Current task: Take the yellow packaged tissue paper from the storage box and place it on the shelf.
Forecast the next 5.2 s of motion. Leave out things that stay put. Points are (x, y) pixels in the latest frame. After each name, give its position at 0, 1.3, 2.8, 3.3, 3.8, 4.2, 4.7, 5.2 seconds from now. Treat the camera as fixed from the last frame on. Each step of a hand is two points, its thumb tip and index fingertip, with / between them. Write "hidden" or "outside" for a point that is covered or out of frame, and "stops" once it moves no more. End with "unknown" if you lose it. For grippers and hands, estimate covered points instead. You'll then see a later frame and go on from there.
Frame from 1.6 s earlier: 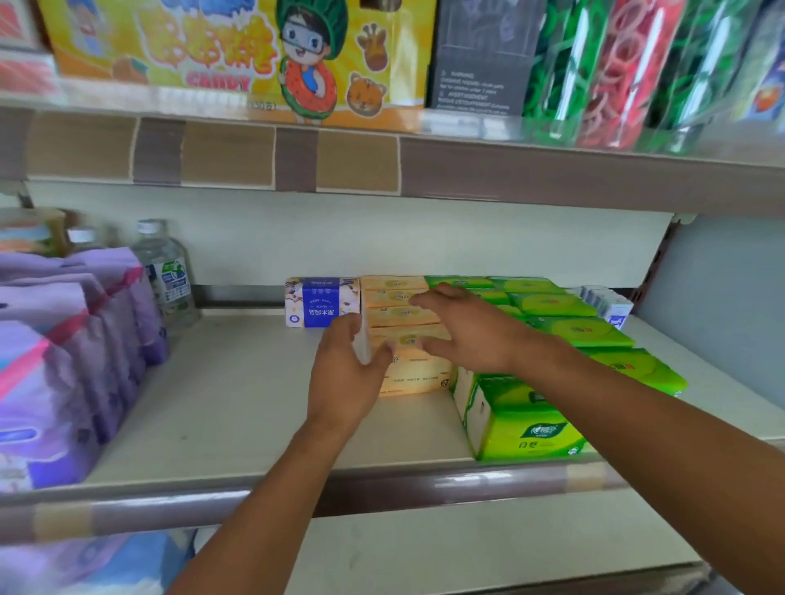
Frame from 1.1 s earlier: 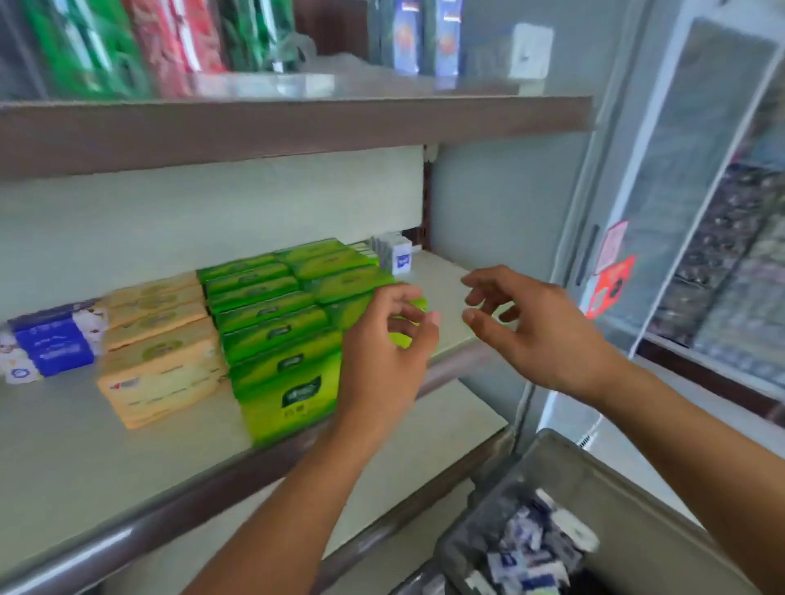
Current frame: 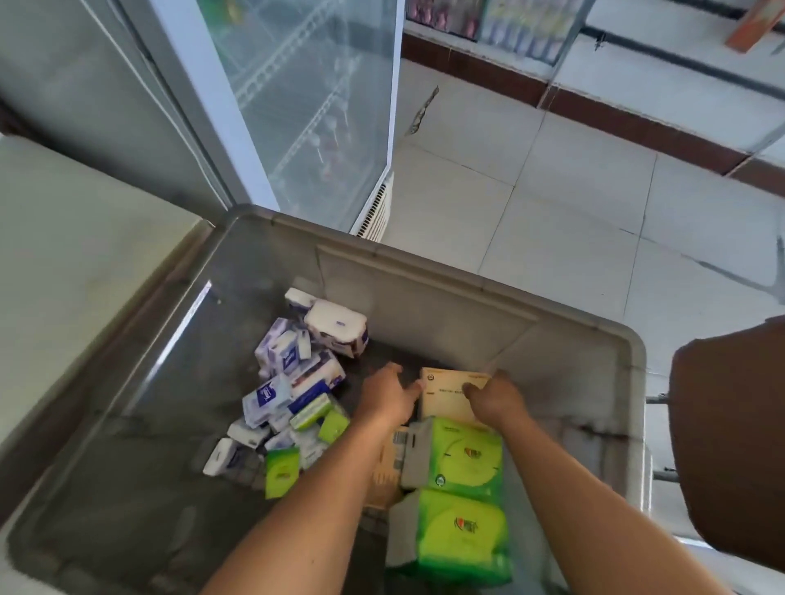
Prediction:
large green tissue pack: (456, 458) (456, 458) (456, 458) (456, 458) (456, 458) (456, 458) (439, 452) (439, 443)

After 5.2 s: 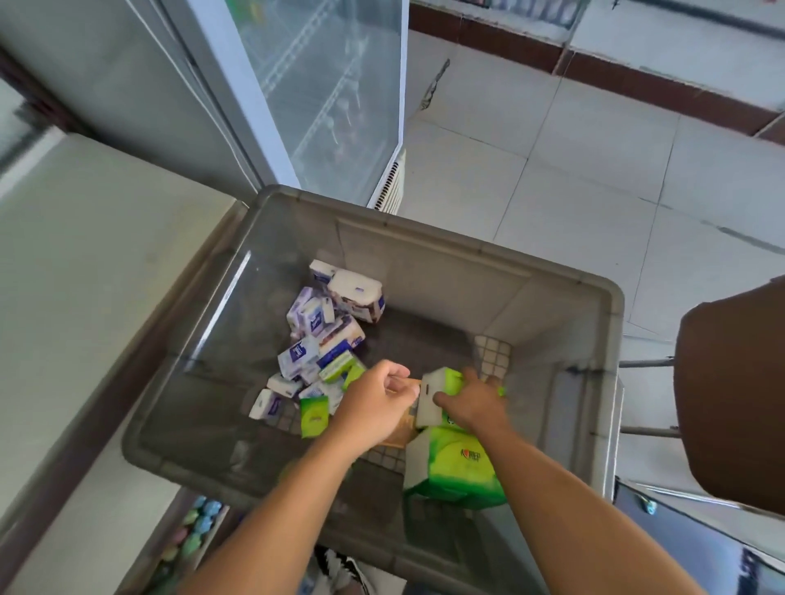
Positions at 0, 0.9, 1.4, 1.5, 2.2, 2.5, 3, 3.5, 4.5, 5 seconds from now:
large green tissue pack: (451, 397) (413, 341) (197, 353) (92, 363) hidden hidden hidden hidden hidden hidden
left hand: (415, 383)/(411, 374) (420, 393)/(365, 312) (204, 368)/(189, 226) (41, 395)/(48, 183) unknown
right hand: (432, 397)/(462, 376) (456, 321)/(450, 348) (181, 377)/(187, 148) (35, 364)/(19, 86) unknown

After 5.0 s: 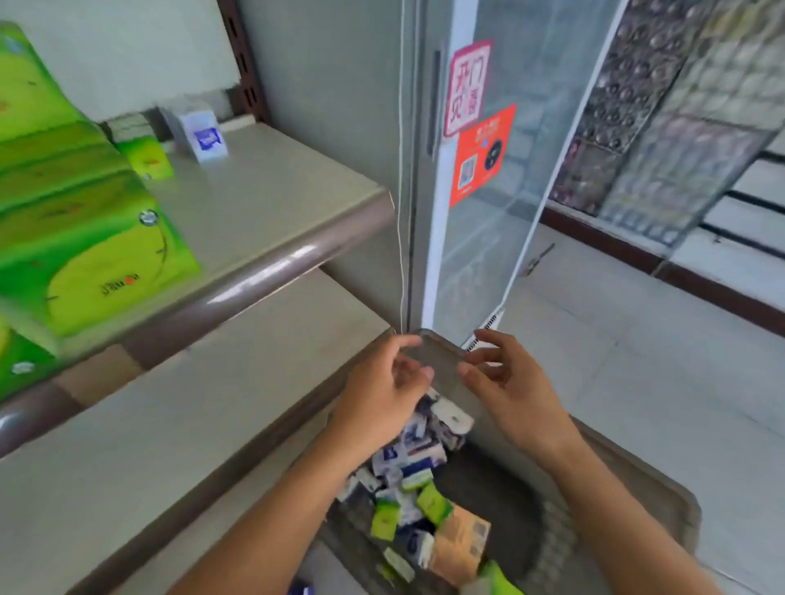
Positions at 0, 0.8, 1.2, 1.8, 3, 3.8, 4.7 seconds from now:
large green tissue pack: (493, 581) outside (496, 482) (384, 363) outside outside outside
left hand: (430, 370)/(426, 344) (474, 510)/(469, 494) (464, 435)/(450, 422) (399, 406)/(330, 328) outside outside outside
right hand: (456, 367)/(469, 333) outside/(495, 542) (519, 465)/(522, 432) (480, 307)/(456, 306) (33, 54)/(26, 28) outside/(3, 28) outside

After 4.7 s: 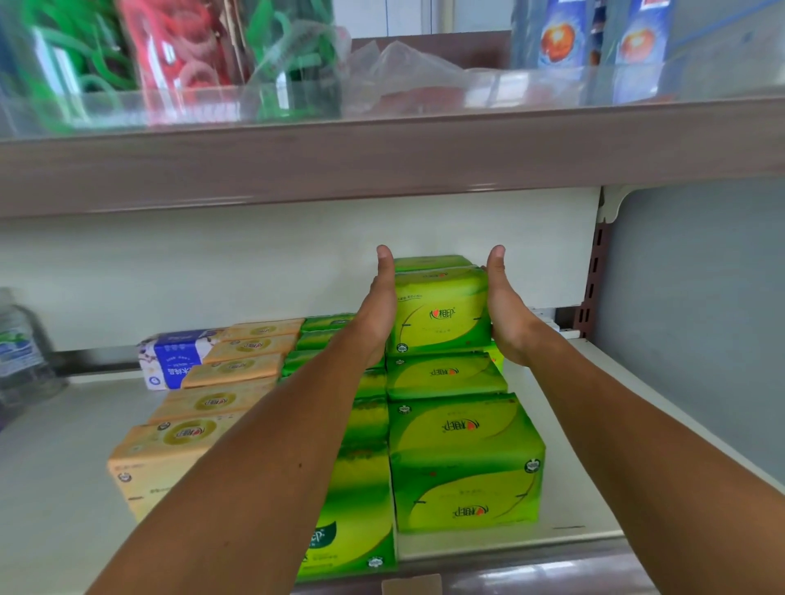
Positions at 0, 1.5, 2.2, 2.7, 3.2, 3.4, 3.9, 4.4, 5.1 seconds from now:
yellow tissue pack: outside outside outside hidden hidden hidden outside outside (103, 543)
left hand: (384, 242)/(408, 267) outside outside outside unknown
right hand: (492, 243)/(462, 266) outside outside unknown

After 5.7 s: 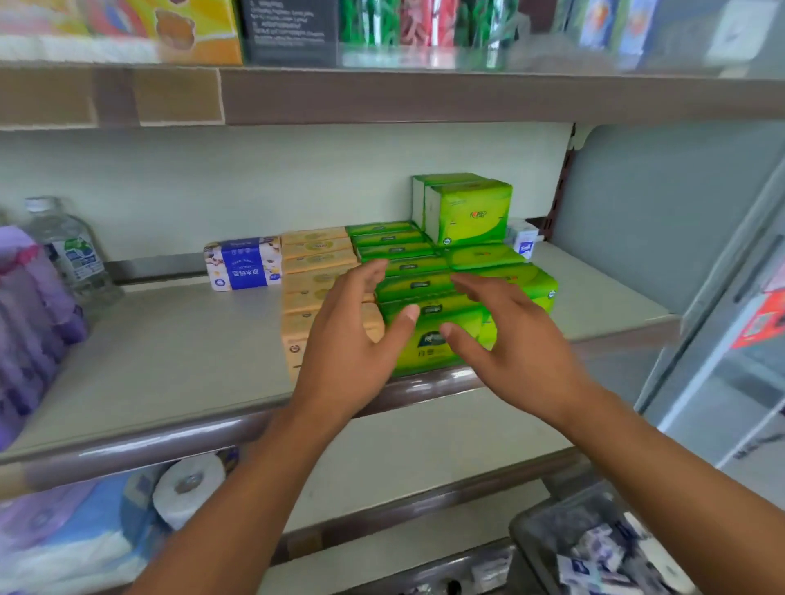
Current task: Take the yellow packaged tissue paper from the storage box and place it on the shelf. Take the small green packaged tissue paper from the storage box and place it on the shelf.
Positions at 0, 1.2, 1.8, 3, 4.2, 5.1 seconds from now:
small green tissue packets: hidden outside outside (674, 574) (703, 525) (784, 461)
left hand: (411, 304)/(386, 258) (652, 568)/(646, 554) outside (660, 582)/(644, 583) (670, 532)/(657, 531) (736, 438)/(735, 444)
right hand: (443, 324)/(451, 274) outside outside (663, 587)/(664, 589) (694, 529)/(697, 520) (757, 454)/(721, 440)

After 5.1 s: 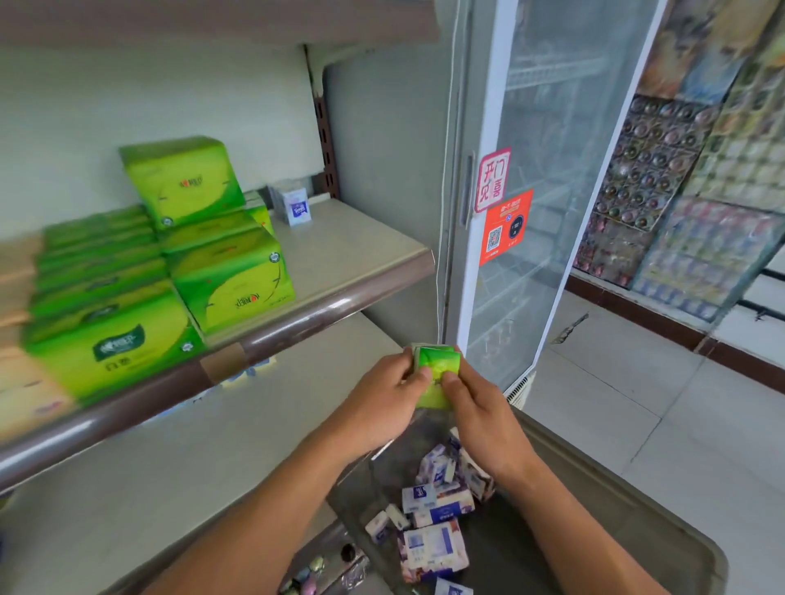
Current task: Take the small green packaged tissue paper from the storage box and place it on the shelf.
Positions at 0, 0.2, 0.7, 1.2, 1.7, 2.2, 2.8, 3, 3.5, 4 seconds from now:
small green tissue packets: (437, 374) (408, 327) (345, 233) (302, 226) (301, 244) (296, 239) (287, 234) (288, 233) (287, 229) hidden
left hand: (427, 361)/(437, 364) (400, 321)/(398, 323) (337, 245)/(318, 216) (298, 230)/(286, 218) (287, 235)/(283, 229) (281, 229)/(272, 214) (268, 232)/(260, 213) (273, 233)/(260, 210) (276, 231)/(263, 207) (297, 215)/(278, 185)
right hand: (445, 369)/(424, 366) (418, 322)/(397, 305) (351, 240)/(347, 214) (309, 224)/(303, 202) (315, 241)/(310, 202) (333, 231)/(335, 203) (333, 233)/(333, 202) (334, 233)/(334, 201) (335, 234)/(332, 201) (338, 226)/(336, 197)

